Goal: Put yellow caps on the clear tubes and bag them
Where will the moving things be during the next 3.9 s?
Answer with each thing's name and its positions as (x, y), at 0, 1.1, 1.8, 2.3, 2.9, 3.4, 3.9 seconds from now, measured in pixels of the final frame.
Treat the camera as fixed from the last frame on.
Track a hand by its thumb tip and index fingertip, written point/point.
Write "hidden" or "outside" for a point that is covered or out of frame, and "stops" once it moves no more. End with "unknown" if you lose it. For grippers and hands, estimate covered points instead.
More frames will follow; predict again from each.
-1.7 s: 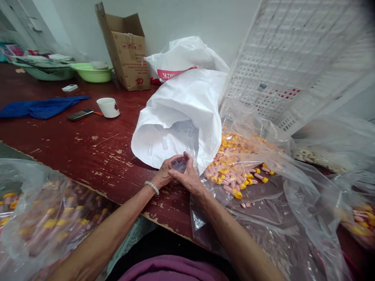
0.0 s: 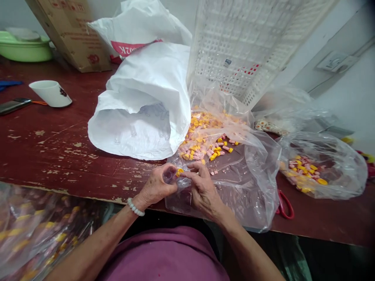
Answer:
bunch of clear tubes: (172, 174) (181, 176) (170, 169) (182, 178) (173, 173) (178, 176) (180, 179)
yellow cap with pink stem: hidden hidden (216, 149) (192, 161) hidden hidden hidden
yellow cap with pink stem: hidden hidden hidden hidden (222, 147) (210, 158) hidden
left hand: (174, 183)/(178, 175) (180, 182)/(183, 175) (171, 177)/(175, 168) (181, 183)/(187, 173) (173, 183)/(174, 178) (176, 184)/(178, 178) (179, 187)/(184, 179)
right hand: (196, 184)/(182, 175) (195, 180)/(189, 168) (220, 155)/(217, 151) (193, 165)/(196, 161) (220, 153)/(213, 149) (212, 161)/(209, 153) (181, 188)/(181, 175)

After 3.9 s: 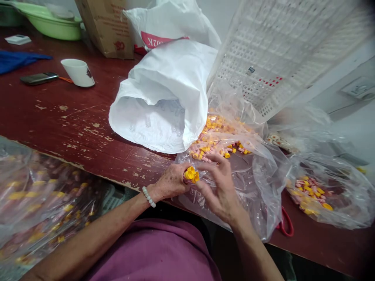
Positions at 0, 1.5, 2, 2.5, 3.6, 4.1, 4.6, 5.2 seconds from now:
bunch of clear tubes: (190, 175) (66, 205) hidden hidden hidden hidden hidden hidden
left hand: (188, 182)/(193, 175) (99, 206)/(97, 198) unknown
right hand: (194, 183)/(196, 171) (70, 226)/(45, 200) (88, 181)/(71, 163) (146, 139)/(139, 132) (178, 128)/(177, 123) (180, 131)/(177, 126) (179, 128)/(177, 124) (183, 129)/(180, 124)

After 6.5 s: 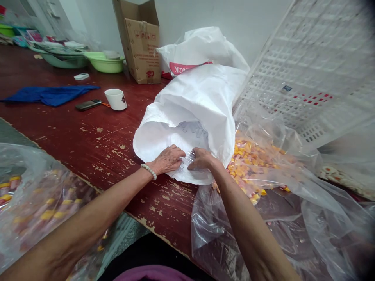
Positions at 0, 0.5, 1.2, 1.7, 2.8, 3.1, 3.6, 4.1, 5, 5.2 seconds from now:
bunch of clear tubes: (189, 158) (186, 160) (184, 158) (186, 158) (189, 168) (194, 181) stops
yellow cap with pink stem: hidden hidden hidden hidden hidden hidden (274, 204) (205, 187) (200, 186) (200, 187)
left hand: (179, 161)/(184, 158) (168, 165)/(178, 162) (186, 158)/(178, 161) (187, 168)/(188, 152) (197, 176)/(192, 159) (192, 193)/(198, 171) (192, 193)/(197, 171) stops
right hand: (189, 168)/(192, 155) (193, 165)/(192, 151) (186, 166)/(188, 154) (180, 161)/(187, 147) (181, 187)/(199, 157) (266, 201)/(262, 196) (271, 204)/(270, 197) (212, 195)/(211, 183) (247, 195)/(244, 191) (264, 200)/(261, 194)

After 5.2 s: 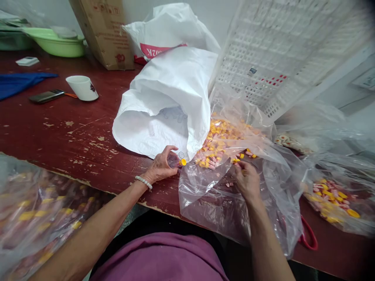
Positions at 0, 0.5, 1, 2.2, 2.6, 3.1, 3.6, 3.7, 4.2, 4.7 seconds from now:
bunch of clear tubes: (176, 159) (176, 159) (176, 159) (175, 160) (176, 159) (175, 158) (178, 162) (178, 162) (189, 154) outside
yellow cap with pink stem: (236, 163) (183, 154) (181, 153) hidden hidden hidden hidden hidden hidden hidden
left hand: (177, 168)/(178, 150) (176, 168)/(177, 149) (177, 167)/(177, 149) (176, 167)/(177, 150) (176, 167)/(177, 150) (178, 165)/(175, 149) (178, 172)/(178, 158) (178, 171)/(177, 159) (172, 161)/(173, 156) (167, 158)/(167, 152)
right hand: (235, 164)/(233, 161) (184, 153)/(185, 145) (224, 158)/(219, 150) (189, 171)/(176, 163) (192, 162)/(179, 154) (169, 164)/(178, 147) (171, 166)/(179, 156) (172, 166)/(180, 154) (184, 148)/(191, 153) outside

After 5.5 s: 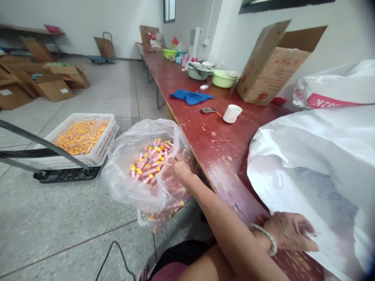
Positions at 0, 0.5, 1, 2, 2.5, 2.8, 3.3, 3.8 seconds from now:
clear plastic bag of capped tubes: (145, 162) (144, 164) (191, 176) stops
left hand: (317, 249)/(324, 238) (310, 246)/(322, 235) (331, 263)/(326, 260) outside outside outside outside outside
right hand: (173, 170)/(168, 163) (164, 169)/(164, 161) (335, 267)/(326, 245) outside outside outside unknown

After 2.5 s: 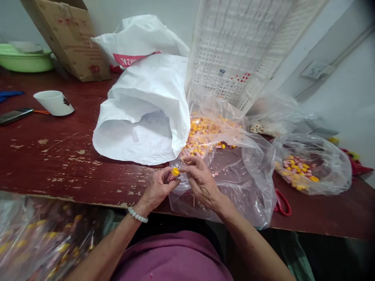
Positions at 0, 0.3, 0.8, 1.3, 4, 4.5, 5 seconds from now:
small bunch of clear tubes: (172, 176) (166, 171) (177, 174) (174, 177) hidden hidden hidden
yellow cap with pink stem: (175, 172) (168, 167) (181, 171) hidden hidden hidden hidden
yellow cap with pink stem: hidden hidden (195, 168) (177, 170) hidden hidden hidden
white woven sack of clear tubes: (145, 109) (145, 109) (145, 109) (145, 109) (155, 110) (154, 109) (153, 108)
left hand: (179, 179)/(178, 176) (175, 174)/(172, 172) (183, 177)/(184, 174) (184, 180)/(181, 181) (139, 98)/(136, 94) unknown
right hand: (193, 174)/(182, 171) (223, 148)/(219, 146) (200, 168)/(195, 162) (182, 175)/(178, 164) unknown

